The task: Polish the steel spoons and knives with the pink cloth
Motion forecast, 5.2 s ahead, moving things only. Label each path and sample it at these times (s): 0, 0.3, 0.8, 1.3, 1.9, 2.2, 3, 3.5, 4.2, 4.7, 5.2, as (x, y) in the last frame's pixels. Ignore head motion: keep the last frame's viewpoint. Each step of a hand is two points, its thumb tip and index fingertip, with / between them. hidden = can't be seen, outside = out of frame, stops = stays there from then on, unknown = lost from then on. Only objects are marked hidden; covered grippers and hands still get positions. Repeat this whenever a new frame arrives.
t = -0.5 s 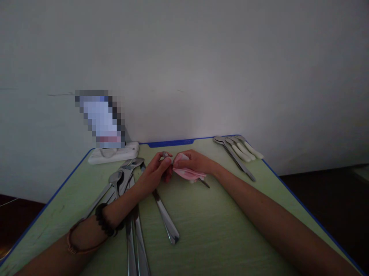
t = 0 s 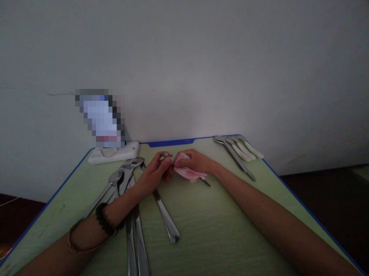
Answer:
round-bowled steel spoon: (182, 167) (182, 167) (182, 168) (182, 167) (182, 167) (182, 167) (181, 167) (182, 167) (168, 160) (172, 162) (171, 149)
pink cloth: (187, 171) (187, 171) (187, 171) (187, 171) (187, 171) (187, 170) (187, 171) (187, 171) (191, 173) (195, 169) (196, 153)
left hand: (172, 156)/(172, 157) (172, 157)/(171, 158) (172, 158)/(172, 158) (172, 158)/(172, 158) (172, 158)/(173, 158) (172, 158)/(173, 159) (173, 158)/(174, 158) (173, 158)/(173, 159) (140, 144)/(154, 144) (148, 150)/(158, 151) (152, 146)/(156, 148)
right hand: (174, 165)/(176, 166) (174, 165)/(176, 166) (174, 164)/(176, 166) (174, 165)/(176, 166) (173, 164)/(176, 166) (173, 164)/(176, 166) (173, 164)/(176, 165) (173, 164)/(176, 166) (178, 168)/(180, 170) (183, 165)/(186, 169) (189, 135)/(185, 145)

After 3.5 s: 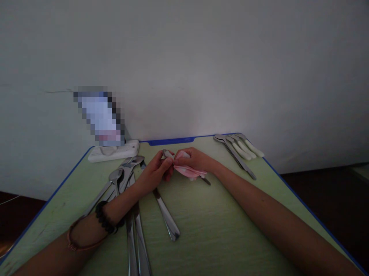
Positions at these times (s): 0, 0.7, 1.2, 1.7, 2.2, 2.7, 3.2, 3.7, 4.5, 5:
round-bowled steel spoon: (182, 166) (168, 159) (172, 160) (171, 147) (173, 148) (180, 155) (178, 157) (178, 157) stops
pink cloth: (187, 169) (191, 171) (195, 167) (196, 152) (190, 146) (190, 145) (182, 145) (175, 145) (174, 149) (179, 142)
left hand: (173, 157)/(173, 158) (140, 143)/(153, 143) (148, 148)/(158, 149) (152, 144)/(156, 146) (169, 156)/(162, 152) (179, 175)/(179, 165) (181, 176)/(181, 175) (181, 176)/(182, 176) (183, 178)/(182, 180) (183, 172)/(180, 181)
right hand: (173, 163)/(176, 164) (178, 166)/(180, 169) (183, 163)/(186, 168) (189, 133)/(185, 143) (193, 138)/(185, 134) (191, 137)/(186, 136) (188, 133)/(177, 140) (179, 144)/(176, 149) (176, 149)/(173, 155) (180, 139)/(176, 144)

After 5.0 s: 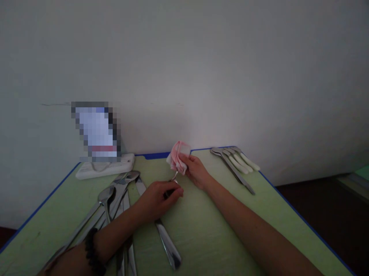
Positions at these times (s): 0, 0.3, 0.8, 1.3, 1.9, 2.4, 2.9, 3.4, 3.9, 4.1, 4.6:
round-bowled steel spoon: (175, 176) (178, 177) (175, 176) (174, 178) (175, 178) (180, 174) (176, 176) (180, 165) (177, 169) (177, 170) (179, 171)
pink cloth: (178, 156) (180, 159) (176, 159) (175, 160) (175, 161) (186, 154) (178, 161) (191, 152) (178, 162) (177, 162) (185, 155)
left hand: (182, 190)/(179, 200) (184, 194)/(177, 204) (182, 197)/(180, 201) (181, 197)/(181, 200) (183, 197)/(183, 201) (182, 198)/(182, 203) (182, 199)/(181, 199) (169, 168)/(179, 174) (174, 174)/(177, 188) (180, 179)/(174, 190) (180, 186)/(173, 192)
right hand: (179, 154)/(174, 158) (180, 157)/(178, 164) (178, 157)/(173, 163) (176, 156)/(172, 162) (177, 157)/(176, 165) (188, 149)/(182, 153) (179, 157)/(176, 164) (192, 148)/(186, 150) (175, 168)/(173, 167) (175, 168)/(173, 167) (184, 154)/(180, 157)

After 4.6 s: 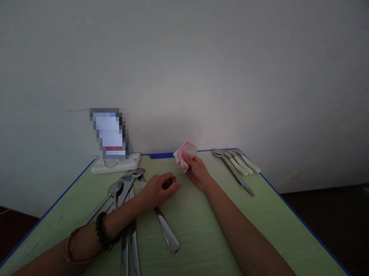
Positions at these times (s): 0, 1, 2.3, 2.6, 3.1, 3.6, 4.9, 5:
round-bowled steel spoon: (179, 169) (181, 172) (185, 172) (186, 172) (182, 164) stops
pink cloth: (184, 155) (187, 155) (194, 154) (193, 154) (183, 157) (181, 160) stops
left hand: (178, 183)/(173, 188) (179, 184)/(178, 187) (183, 194)/(184, 183) (183, 195)/(186, 180) (179, 184)/(179, 174) (180, 183)/(177, 184) stops
right hand: (183, 153)/(180, 156) (188, 148)/(182, 152) (196, 145)/(189, 148) (194, 146)/(187, 149) (183, 156)/(181, 161) (182, 159)/(180, 164) stops

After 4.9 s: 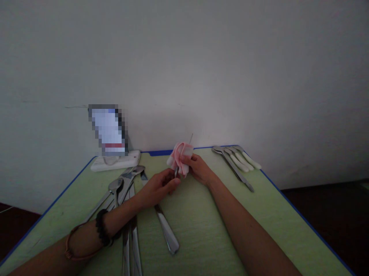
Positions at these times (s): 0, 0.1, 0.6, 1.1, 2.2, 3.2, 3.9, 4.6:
round-bowled steel spoon: (180, 162) (181, 162) (180, 162) (180, 163) (180, 164) (179, 167) (181, 171) (176, 171)
pink cloth: (180, 157) (180, 157) (180, 158) (180, 158) (180, 158) (180, 159) (189, 153) (180, 158)
left hand: (180, 179)/(177, 183) (180, 179)/(176, 183) (179, 178)/(178, 181) (179, 178)/(178, 181) (179, 179)/(173, 187) (176, 177)/(172, 188) (176, 183)/(171, 193) (176, 176)/(174, 189)
right hand: (180, 157)/(179, 161) (180, 157)/(179, 162) (180, 157)/(179, 162) (181, 156)/(179, 161) (180, 155)/(178, 161) (181, 157)/(178, 163) (190, 146)/(185, 147) (182, 154)/(181, 165)

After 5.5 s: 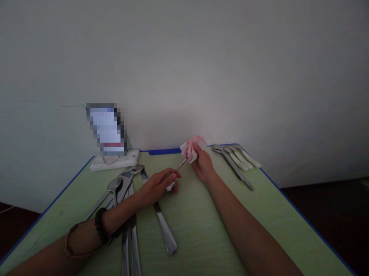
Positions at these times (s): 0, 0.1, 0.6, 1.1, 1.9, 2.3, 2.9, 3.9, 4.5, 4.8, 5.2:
round-bowled steel spoon: (181, 166) (182, 164) (176, 170) (178, 168) (169, 162) (163, 165) stops
pink cloth: (193, 149) (193, 148) (183, 156) (187, 151) (186, 152) (185, 156) stops
left hand: (177, 173)/(180, 179) (175, 172)/(179, 179) (174, 173)/(174, 187) (175, 173)/(174, 190) (173, 167)/(174, 157) (170, 164)/(173, 154) (170, 164)/(174, 155) stops
right hand: (193, 142)/(190, 145) (194, 142)/(190, 145) (182, 152)/(179, 158) (187, 147)/(184, 152) (185, 148)/(183, 152) (182, 152)/(182, 158) (182, 152)/(181, 157) stops

